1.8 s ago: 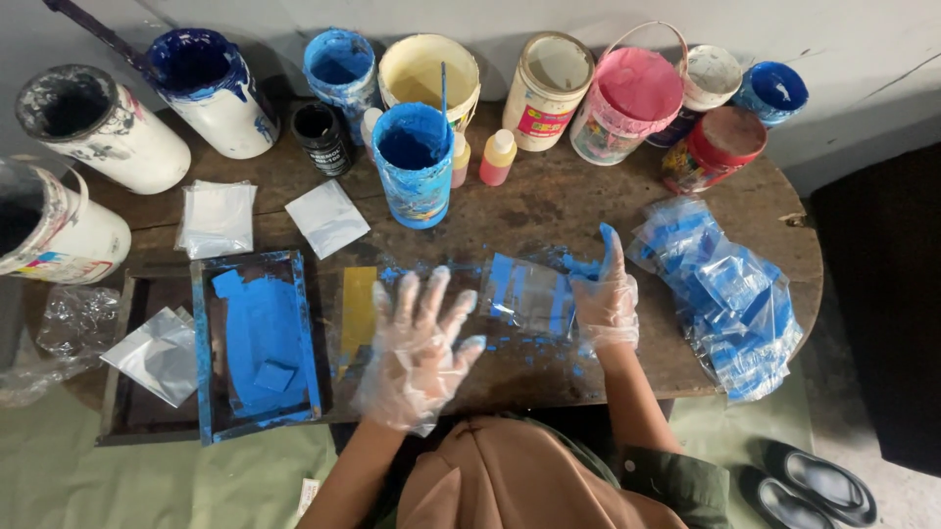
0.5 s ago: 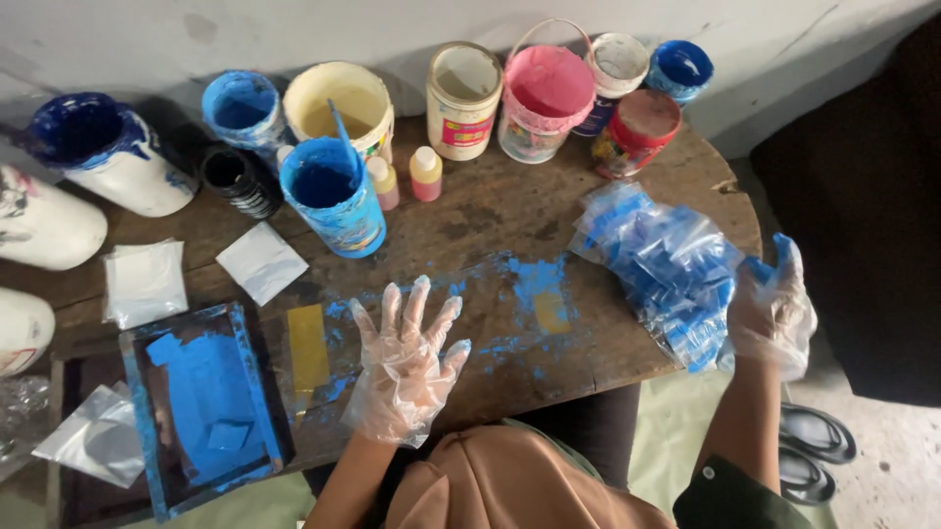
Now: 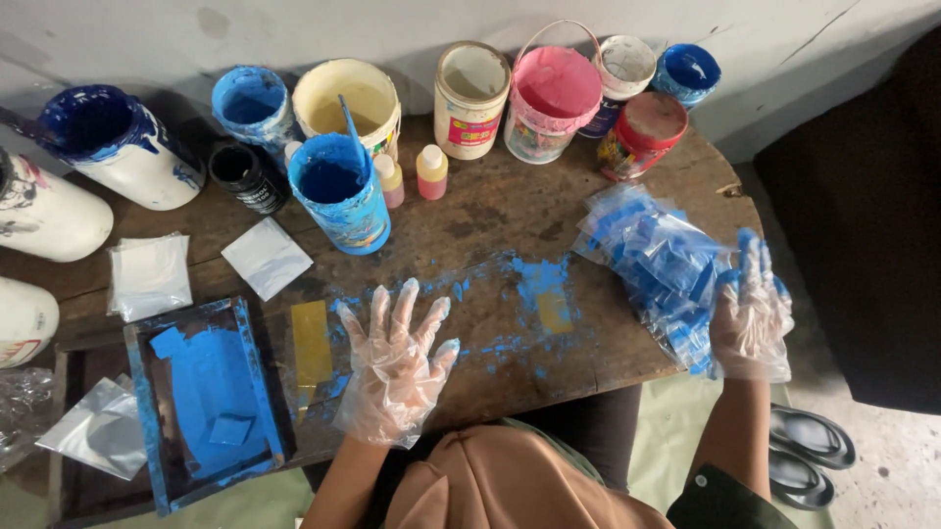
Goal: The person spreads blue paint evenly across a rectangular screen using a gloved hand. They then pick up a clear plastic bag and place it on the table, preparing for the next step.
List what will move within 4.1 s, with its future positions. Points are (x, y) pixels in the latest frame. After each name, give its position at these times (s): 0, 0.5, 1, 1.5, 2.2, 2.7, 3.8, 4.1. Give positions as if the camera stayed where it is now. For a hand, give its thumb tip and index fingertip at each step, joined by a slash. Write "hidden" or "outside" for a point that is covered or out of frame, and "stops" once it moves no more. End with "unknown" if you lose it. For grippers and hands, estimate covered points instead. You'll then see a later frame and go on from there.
left hand: (454, 347)/(447, 300) (456, 344)/(450, 300) (424, 341)/(414, 342) (436, 345)/(414, 288) (301, 347)/(284, 350) (17, 501)/(9, 467) (86, 368)/(63, 363) (127, 378)/(118, 356)
right hand: (727, 282)/(748, 238) (772, 298)/(791, 245) (585, 309)/(583, 303) (491, 340)/(493, 274) (515, 318)/(514, 322) (532, 339)/(521, 317) (549, 332)/(535, 317) (559, 334)/(540, 317)

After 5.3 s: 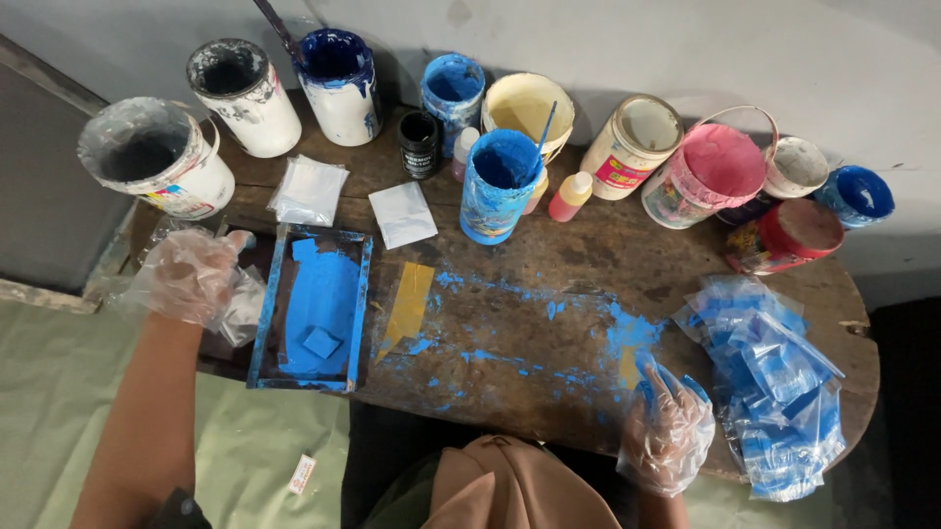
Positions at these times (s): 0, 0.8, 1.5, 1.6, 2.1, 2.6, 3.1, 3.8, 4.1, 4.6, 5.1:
clear plastic bag: (240, 306) (240, 304) (225, 258) (226, 254) (218, 242) (223, 225) (435, 302) (522, 294) (534, 290) (503, 274) (520, 283)
left hand: (242, 239)/(196, 246) (217, 241)/(199, 245) (194, 203)/(188, 200) (184, 202)/(178, 195) (137, 200)/(126, 198) (154, 171)/(134, 162) (393, 247)/(386, 150) (472, 236)/(462, 212) (460, 234)/(463, 206) (479, 236)/(474, 199) (491, 241)/(483, 207)
right hand: (651, 394)/(648, 365) (651, 394)/(650, 366) (652, 391)/(648, 363) (653, 392)/(648, 362) (652, 391)/(648, 361) (646, 379)/(642, 352) (627, 358)/(632, 278) (572, 316)/(600, 258) (613, 329)/(636, 275) (619, 326)/(637, 292) (552, 338)/(622, 296)

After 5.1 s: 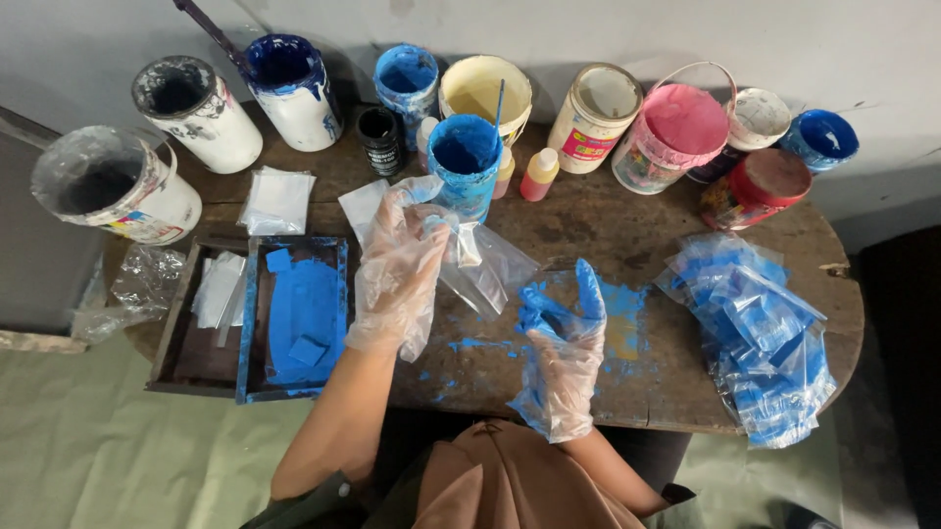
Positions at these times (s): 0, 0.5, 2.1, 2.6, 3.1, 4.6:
clear plastic bag: (487, 267) (506, 278) (452, 280) (598, 319) (595, 334) (571, 301)
left hand: (450, 229)/(439, 195) (465, 247)/(450, 207) (435, 218)/(430, 178) (619, 267)/(647, 232) (563, 285)/(586, 265) (597, 398)/(570, 307)
right hand: (523, 319)/(588, 268) (520, 317)/(573, 261) (837, 397)/(804, 420) (842, 414)/(810, 440) (892, 391)/(857, 370) (619, 304)/(689, 252)

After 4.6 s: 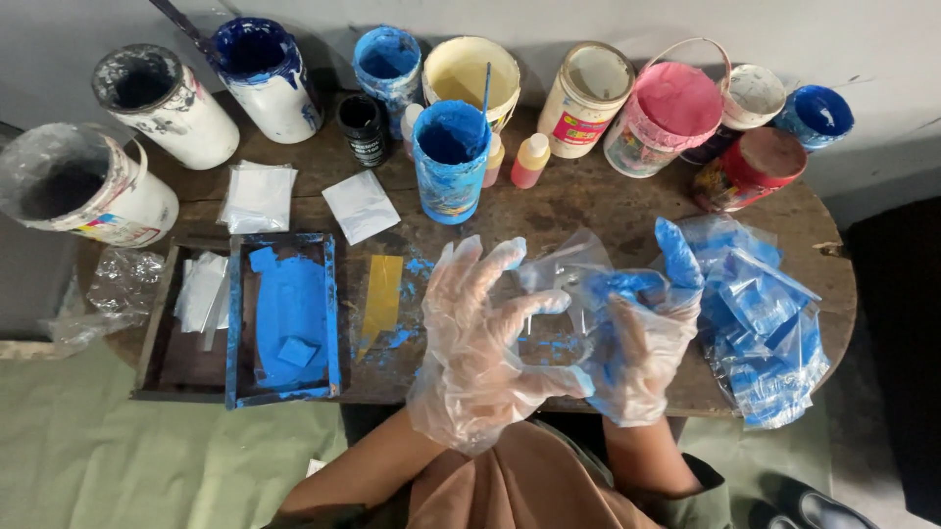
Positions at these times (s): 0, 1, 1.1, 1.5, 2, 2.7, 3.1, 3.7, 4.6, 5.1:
clear plastic bag: (559, 287) (507, 298) (507, 298) (507, 298) (507, 298) (507, 298) (507, 298) (507, 298) (498, 300) (488, 299)
clear plastic bag: (566, 272) (88, 244) (86, 261) (149, 291) (151, 282) (179, 288) stops
left hand: (584, 386)/(556, 294) outside/(16, 293) (44, 313)/(53, 319) (48, 361)/(27, 365) (14, 458)/(65, 398) (56, 337)/(101, 335) (77, 324)/(69, 310) (422, 304)/(435, 287) (430, 302)/(426, 292) (410, 296)/(402, 314)
right hand: (606, 289)/(675, 234) (627, 327)/(646, 299) (636, 332)/(651, 311) (648, 331)/(664, 310) (655, 322)/(662, 289) (702, 314)/(697, 297) (678, 309)/(680, 285) (658, 310)/(702, 276) (651, 326)/(691, 285) (643, 325)/(686, 287)

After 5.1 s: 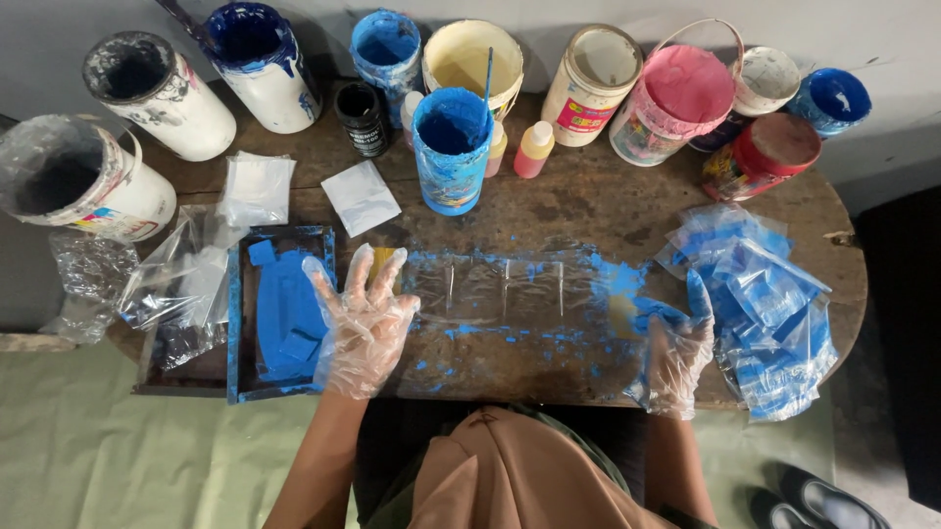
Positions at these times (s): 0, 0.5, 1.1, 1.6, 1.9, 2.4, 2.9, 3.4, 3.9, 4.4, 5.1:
clear plastic bag: (493, 289) (494, 287) (511, 282) stops
left hand: (413, 287)/(405, 305) (411, 287)/(405, 308) (415, 300)/(410, 291) (403, 299)/(407, 270) (483, 259)/(490, 220) (507, 248)/(545, 203) (527, 255)/(519, 205) (492, 249)/(479, 205) (465, 254)/(448, 192) (445, 239)/(423, 198) (441, 255)/(422, 222)
right hand: (651, 315)/(695, 276) (632, 300)/(673, 273) (644, 312)/(682, 269) (670, 300)/(698, 267) (669, 264)/(706, 234) (555, 253)/(590, 203) (544, 244)/(587, 199) (571, 227)/(615, 195) (606, 244)/(638, 193) (645, 241)/(674, 201) (636, 232)/(644, 195)

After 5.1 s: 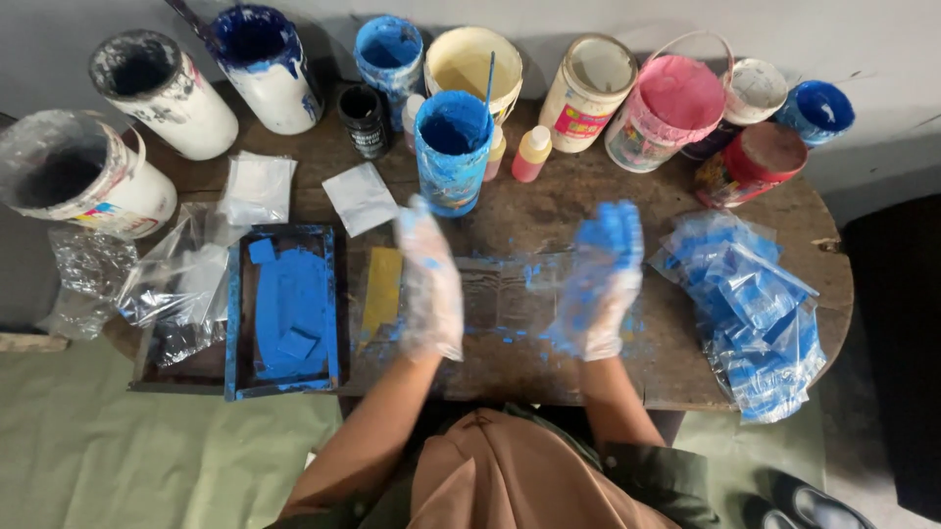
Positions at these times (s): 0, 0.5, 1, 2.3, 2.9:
left hand: (437, 264)/(419, 231) (496, 260)/(476, 222) (476, 261)/(454, 226) (489, 203)/(394, 133) (465, 140)/(452, 114)
right hand: (630, 244)/(637, 207) (538, 255)/(550, 211) (605, 266)/(619, 216) (691, 277)/(718, 278) (692, 274)/(713, 274)

